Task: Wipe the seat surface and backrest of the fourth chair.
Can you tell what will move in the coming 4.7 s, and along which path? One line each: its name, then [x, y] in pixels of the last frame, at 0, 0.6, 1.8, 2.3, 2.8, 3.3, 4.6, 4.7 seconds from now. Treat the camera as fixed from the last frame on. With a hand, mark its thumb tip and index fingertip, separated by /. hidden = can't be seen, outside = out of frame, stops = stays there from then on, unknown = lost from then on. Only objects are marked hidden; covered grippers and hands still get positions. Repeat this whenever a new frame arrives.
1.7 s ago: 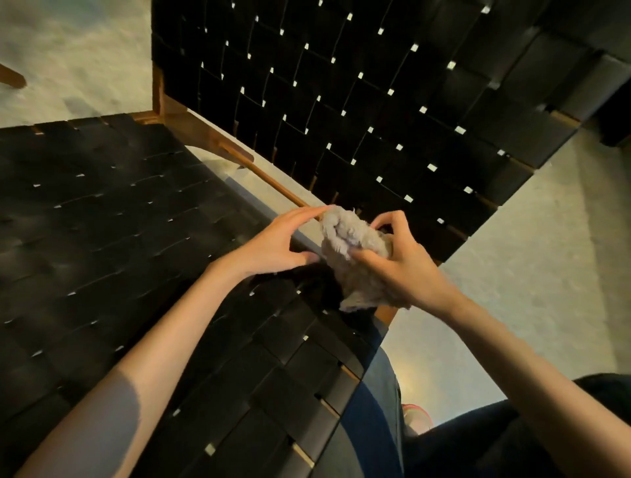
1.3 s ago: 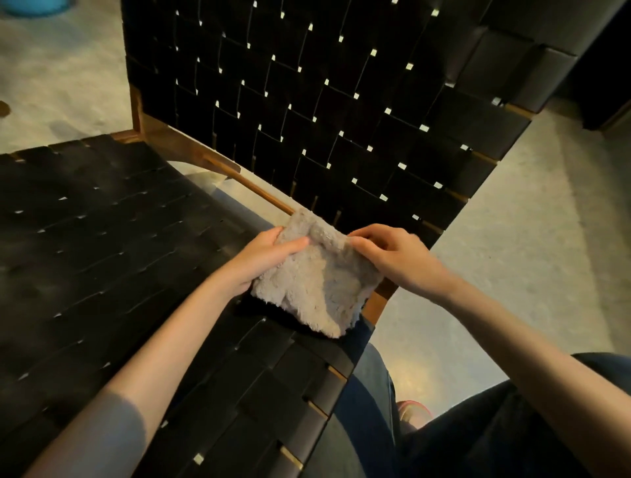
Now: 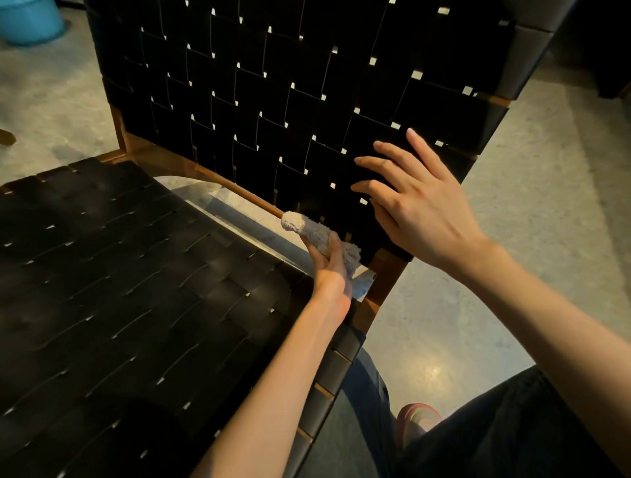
grey cleaning cloth: [321, 239] [272, 204] [328, 242] [229, 179] [151, 143] [153, 144] [223, 185] [242, 198]
left hand: [337, 234]/[304, 234] [274, 195]/[252, 198] [315, 222]/[293, 222] [215, 165]/[198, 169] [139, 125]/[114, 126] [156, 136]/[139, 142] [211, 170]/[206, 174] [227, 182]/[222, 185]
right hand: [378, 194]/[362, 180] [363, 187]/[353, 169] [341, 183]/[328, 162] [286, 169]/[264, 140] [244, 141]/[218, 108] [241, 140]/[218, 109] [245, 145]/[227, 125] [254, 157]/[235, 135]

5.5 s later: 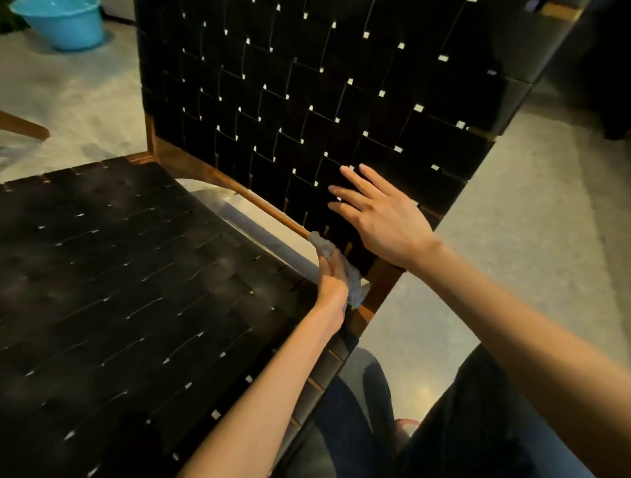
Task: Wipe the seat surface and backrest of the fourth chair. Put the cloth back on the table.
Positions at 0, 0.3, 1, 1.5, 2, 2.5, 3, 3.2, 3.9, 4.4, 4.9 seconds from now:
grey cleaning cloth: [318, 255] [350, 281] [315, 288] [268, 242] [257, 323] [258, 327] [257, 350] [114, 259] hidden hidden hidden
right hand: [356, 215]/[335, 195] [367, 226]/[338, 207] [329, 277]/[325, 228] [303, 219]/[309, 209] [248, 322]/[259, 288] [244, 286]/[254, 271] [275, 322]/[273, 310] [146, 242]/[163, 221] unknown

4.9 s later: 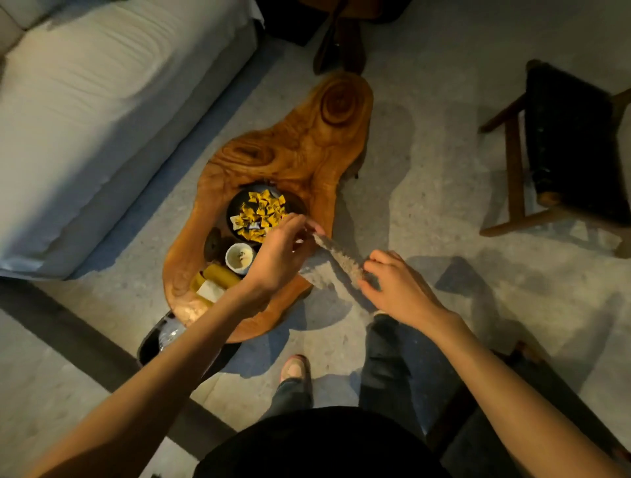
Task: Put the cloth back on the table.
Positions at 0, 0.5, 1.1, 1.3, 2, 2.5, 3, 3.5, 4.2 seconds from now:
grey cleaning cloth: [335, 264] [392, 155] [345, 78] [329, 65] [332, 127] [333, 142] [331, 139] [319, 143] [320, 148]
left hand: [312, 239]/[324, 236] [354, 131]/[354, 128] [299, 94]/[301, 86] [292, 91]/[295, 79] [309, 152]/[310, 153] [299, 152]/[295, 157] [307, 156]/[303, 159] [304, 167]/[301, 165] [324, 159]/[309, 151]
right hand: [359, 278]/[367, 279] [437, 166]/[449, 163] [377, 44]/[369, 48] [367, 43]/[360, 45] [358, 109]/[353, 114] [344, 119]/[343, 114] [345, 118]/[349, 117] [307, 150]/[306, 145] [326, 152]/[316, 136]

